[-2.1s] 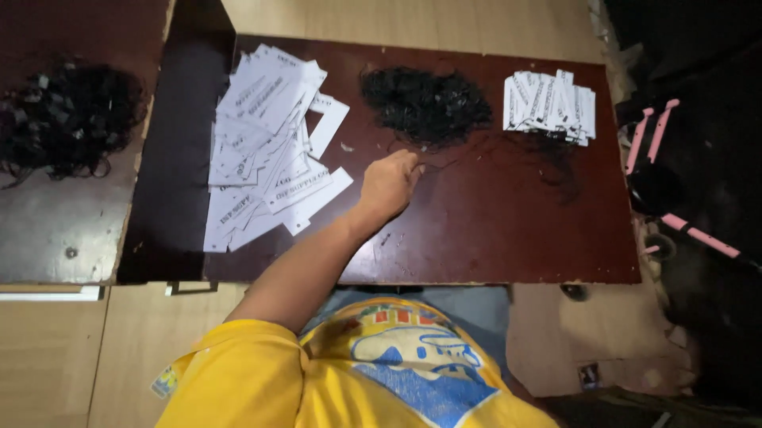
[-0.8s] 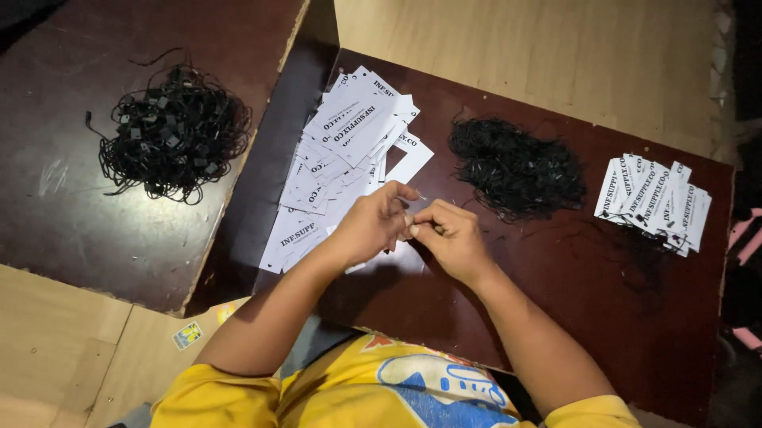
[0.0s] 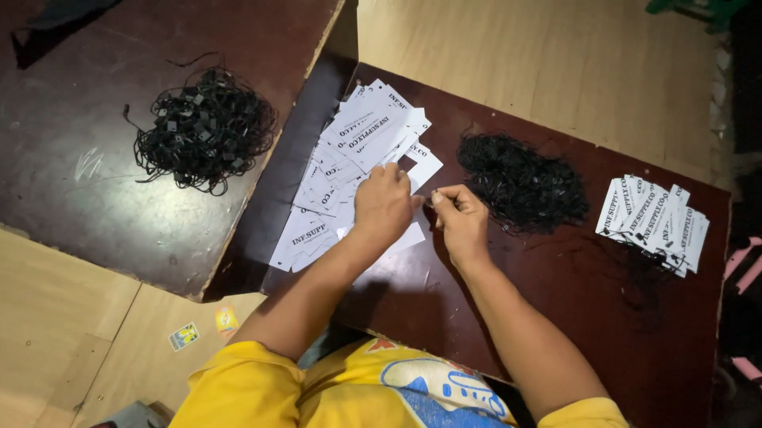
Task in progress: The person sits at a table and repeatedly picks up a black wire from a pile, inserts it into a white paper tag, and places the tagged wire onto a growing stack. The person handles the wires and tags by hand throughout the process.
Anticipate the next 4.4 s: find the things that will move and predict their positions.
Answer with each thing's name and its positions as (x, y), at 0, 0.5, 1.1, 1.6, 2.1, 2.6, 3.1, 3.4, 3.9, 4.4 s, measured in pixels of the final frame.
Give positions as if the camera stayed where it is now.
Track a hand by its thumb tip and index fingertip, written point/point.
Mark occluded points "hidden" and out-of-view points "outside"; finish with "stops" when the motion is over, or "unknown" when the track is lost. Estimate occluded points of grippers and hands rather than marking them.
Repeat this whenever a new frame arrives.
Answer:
white paper tag: hidden hidden (392, 128) (427, 211) (434, 208) (430, 201) (432, 186) (430, 210) (439, 205) (436, 210)
thin black wire: (431, 202) (432, 208) (432, 205) (441, 210) (444, 212) (451, 200) (450, 209) (462, 211) (483, 193) (461, 200)
left hand: (416, 198)/(401, 180) (393, 166)/(384, 152) (378, 148)/(368, 149) (419, 192)/(417, 170) (433, 181)/(439, 176) (436, 169)/(443, 165) (423, 166)/(424, 143) (418, 170)/(436, 192) (442, 198)/(451, 190) (444, 208)/(460, 187)
right hand: (438, 198)/(434, 194) (438, 206)/(436, 202) (439, 206)/(438, 201) (440, 209)/(438, 211) (442, 211)/(444, 215) (456, 202)/(454, 205) (450, 203)/(448, 206) (460, 209)/(462, 215) (490, 189)/(487, 195) (461, 199)/(459, 207)

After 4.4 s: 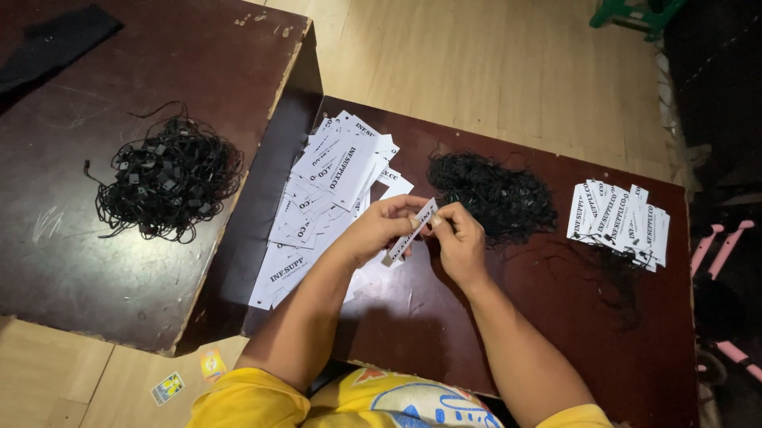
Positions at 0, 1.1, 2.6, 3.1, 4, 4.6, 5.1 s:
white paper tag: (411, 231) (408, 247) (467, 198) (502, 190) (564, 216) (569, 236) (568, 237)
thin black wire: (433, 219) (424, 224) (443, 224) (464, 236) (528, 251) (550, 268) (558, 272)
left hand: (418, 228)/(431, 206) (416, 222)/(417, 224) (428, 214)/(426, 218) (442, 229)/(435, 233) (497, 255)/(490, 256) (465, 260)/(458, 260) (461, 252)/(456, 247)
right hand: (434, 218)/(432, 226) (425, 222)/(423, 231) (465, 225)/(465, 223) (491, 217)/(492, 219) (548, 242)/(548, 241) (563, 262)/(561, 261) (563, 265)/(566, 256)

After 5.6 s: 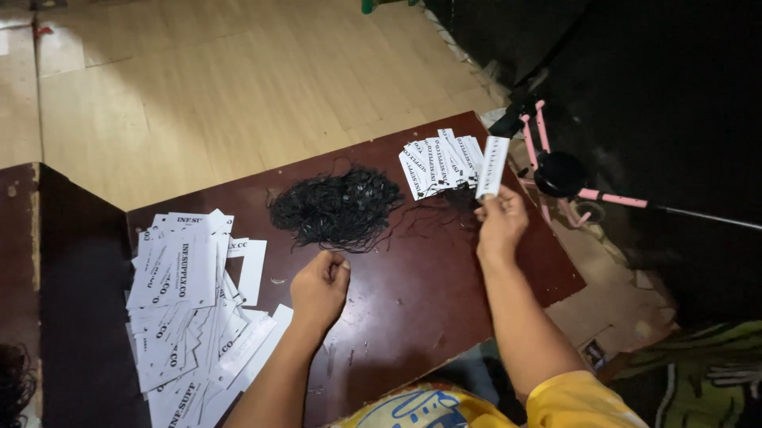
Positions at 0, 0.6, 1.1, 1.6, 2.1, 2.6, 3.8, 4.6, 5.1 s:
white paper tag: (492, 168) (494, 161) (474, 159) (473, 160) stops
thin black wire: (480, 207) (491, 196) (483, 192) (481, 191) hidden hidden hidden hidden hidden
left hand: (345, 268)/(343, 266) (347, 269)/(344, 267) (347, 269)/(343, 268) (348, 269)/(345, 267) (347, 267)/(344, 263) (341, 264)/(346, 254) (345, 263)/(343, 248) stops
right hand: (488, 197)/(494, 189) (498, 183)/(506, 174) (490, 180)/(492, 171) (487, 182)/(491, 173) (460, 192)/(457, 187) (356, 245)/(351, 241) (398, 212)/(398, 216) (388, 223)/(390, 219) (390, 223)/(394, 222)

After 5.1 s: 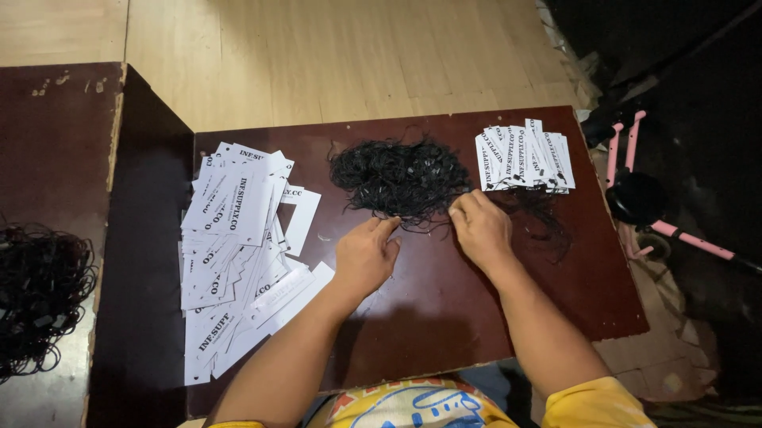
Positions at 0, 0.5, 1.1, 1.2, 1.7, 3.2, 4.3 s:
left hand: (397, 240)/(398, 223) (396, 239)/(398, 223) (397, 240)/(399, 225) (398, 240)/(399, 225) (395, 239)/(401, 226) (415, 255)/(421, 220) (414, 255)/(420, 219)
right hand: (453, 209)/(457, 210) (454, 208)/(445, 197) (449, 213)/(456, 213) (450, 213)/(457, 213) (448, 211)/(454, 209) (429, 217)/(423, 217) (442, 214)/(438, 209)

